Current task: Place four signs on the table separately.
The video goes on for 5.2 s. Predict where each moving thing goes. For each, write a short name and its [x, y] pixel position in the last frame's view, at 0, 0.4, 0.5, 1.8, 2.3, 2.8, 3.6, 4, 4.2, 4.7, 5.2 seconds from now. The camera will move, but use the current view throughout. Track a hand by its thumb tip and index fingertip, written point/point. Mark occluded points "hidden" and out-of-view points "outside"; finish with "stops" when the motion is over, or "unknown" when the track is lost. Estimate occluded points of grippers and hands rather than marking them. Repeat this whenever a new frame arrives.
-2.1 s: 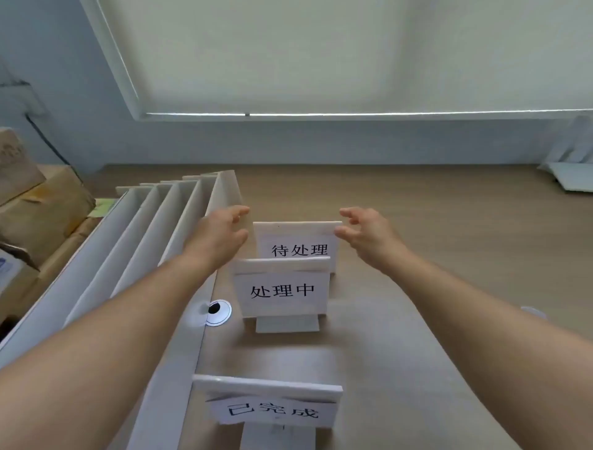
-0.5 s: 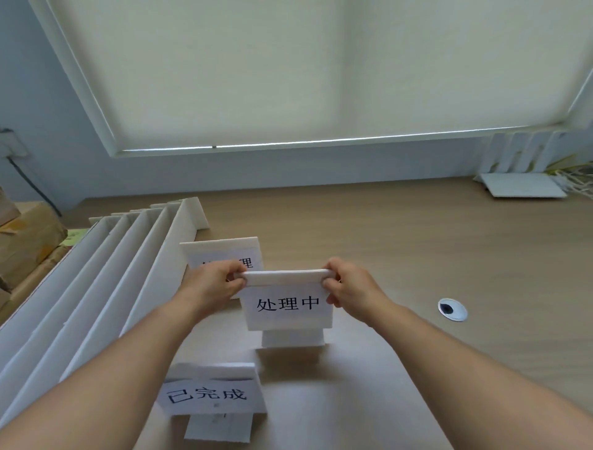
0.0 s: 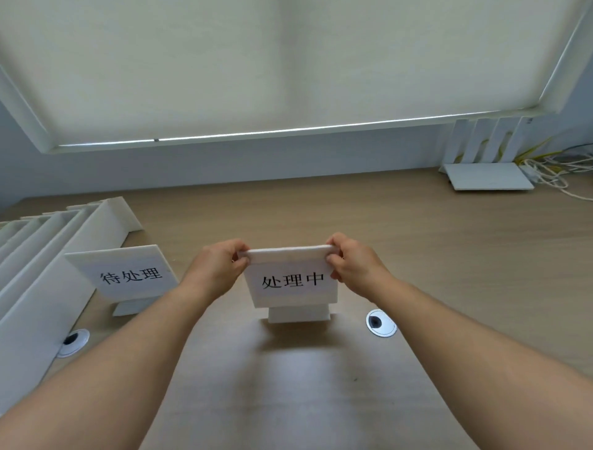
white sign reading 处理中: [293, 280] [298, 262] stops
white sign reading 已完成: hidden hidden hidden [61, 442] [225, 382] [481, 324] [480, 254] [475, 255] stops
left hand: [246, 254]/[250, 253] [254, 241]/[259, 239] [255, 242]/[260, 233] outside [139, 357]/[150, 353] [455, 291]/[448, 290] [460, 221]/[452, 222] [466, 246]/[440, 205] [472, 279]/[438, 230] outside/[94, 422] outside
right hand: [331, 255]/[324, 255] [331, 238]/[324, 238] [330, 238]/[322, 236] [57, 418]/[71, 408] [264, 349]/[265, 350] [557, 293]/[542, 297] [531, 225]/[524, 227] [570, 225]/[552, 195] [578, 256]/[552, 221] outside/[270, 378] outside

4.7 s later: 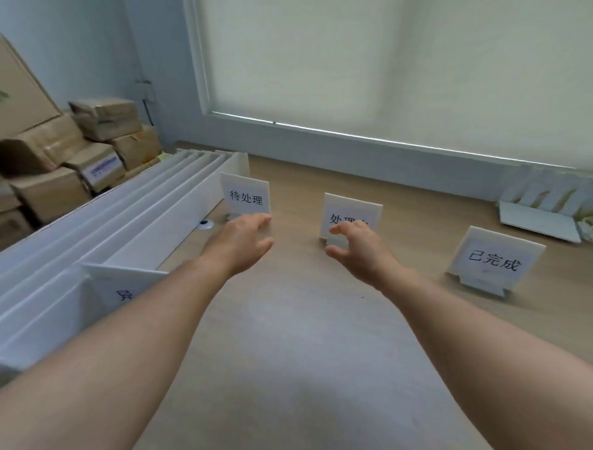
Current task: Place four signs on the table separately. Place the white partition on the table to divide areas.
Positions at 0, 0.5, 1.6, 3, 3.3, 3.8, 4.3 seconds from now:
white sign reading 异常: [120, 288] [120, 288] [379, 321] outside outside stops
left hand: [271, 235]/[268, 211] [98, 257]/[108, 236] [328, 284]/[334, 289] outside outside outside outside
right hand: [325, 246]/[329, 228] [161, 267]/[176, 249] [413, 290]/[404, 293] outside outside outside outside

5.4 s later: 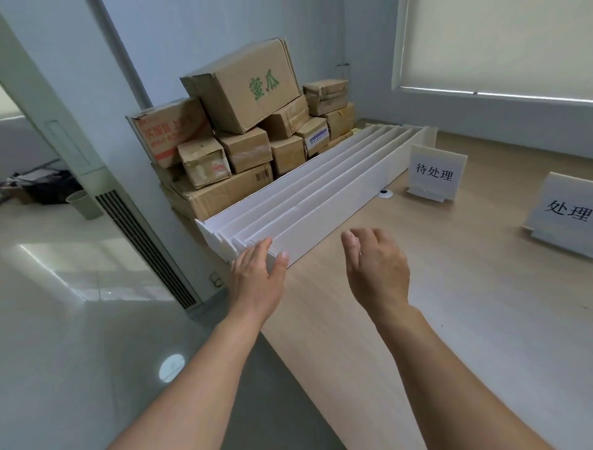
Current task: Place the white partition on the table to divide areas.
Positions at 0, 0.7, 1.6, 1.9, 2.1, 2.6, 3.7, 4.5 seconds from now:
long white partition board: [343, 197] [343, 197] [342, 207] [348, 191] [360, 176] [438, 180] hidden hidden
long white partition board: [326, 192] [326, 192] [327, 200] [334, 185] [338, 170] [390, 171] outside hidden
left hand: [282, 249]/[271, 233] [292, 192]/[289, 178] [292, 210]/[302, 204] [297, 200]/[308, 194] [302, 186]/[316, 179] [340, 193]/[353, 193] outside unknown
right hand: [348, 233]/[349, 234] [327, 200]/[338, 194] [306, 221]/[315, 220] [317, 207]/[324, 202] [327, 194]/[335, 189] [392, 210]/[415, 193] unknown

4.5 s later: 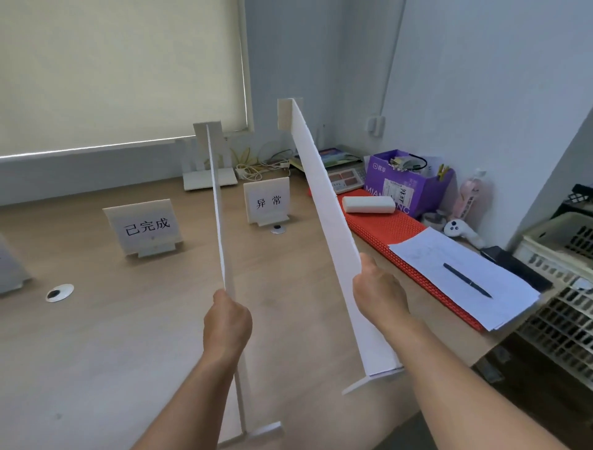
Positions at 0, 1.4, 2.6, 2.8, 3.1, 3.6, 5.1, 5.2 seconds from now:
long white partition board: [335, 232] [401, 245] stops
long white partition board: [223, 260] [262, 293] [245, 291] [245, 292] [245, 290] [231, 273] stops
left hand: [226, 306]/[229, 298] [310, 346]/[295, 336] [289, 350]/[271, 327] [288, 350]/[270, 325] [295, 344]/[264, 321] [311, 308]/[265, 301] unknown
right hand: [367, 271]/[360, 258] [445, 280]/[440, 282] [446, 276]/[442, 278] [447, 276]/[440, 278] [445, 275]/[438, 277] [432, 264]/[431, 249] outside unknown

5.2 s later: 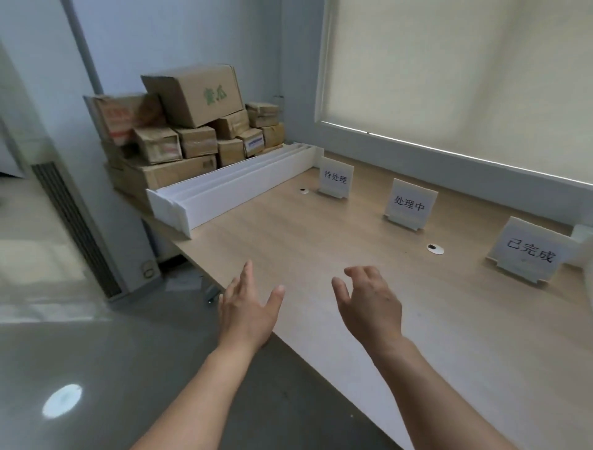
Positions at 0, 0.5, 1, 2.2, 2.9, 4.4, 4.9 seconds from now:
long white partition board: [252, 184] [252, 184] [252, 184] [264, 184] [343, 178] [410, 272] [412, 277]
long white partition board: [243, 175] [243, 175] [243, 175] [242, 175] [299, 166] [325, 224] [317, 220]
left hand: [277, 281]/[244, 254] [235, 223]/[212, 205] [212, 184]/[203, 172] [217, 182]/[225, 181] [266, 180]/[275, 179] [297, 251]/[301, 244] [284, 244]/[292, 237]
right hand: [337, 272]/[345, 262] [276, 215]/[284, 215] [254, 186]/[258, 184] [240, 189]/[245, 188] [317, 187]/[327, 181] [394, 301]/[407, 298] [400, 309]/[413, 301]

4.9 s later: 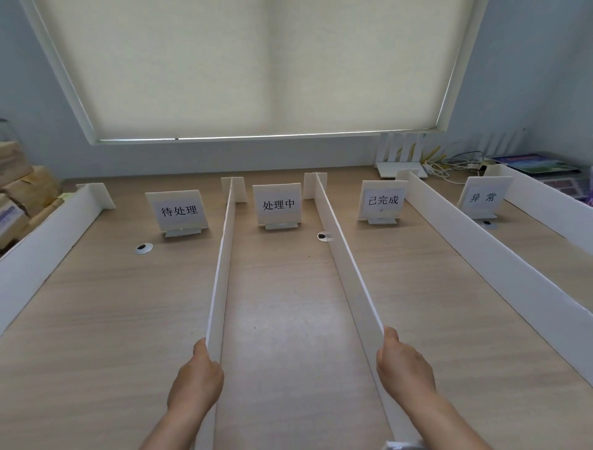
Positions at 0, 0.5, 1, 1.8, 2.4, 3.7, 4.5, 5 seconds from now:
long white partition board: [219, 292] [198, 304] [197, 302] [188, 306] [182, 309] stops
left hand: [203, 366]/[201, 341] [182, 380]/[183, 355] [178, 380]/[181, 356] [166, 385]/[168, 360] [162, 387]/[167, 359] [182, 367]/[150, 342] [218, 322]/[182, 298] [76, 370]/[29, 343]
right hand: [393, 343]/[389, 321] [388, 349]/[385, 332] [387, 350]/[384, 331] [393, 353]/[390, 334] [393, 354]/[390, 332] [400, 357]/[396, 340] [334, 310]/[351, 284] [208, 337]/[229, 304]

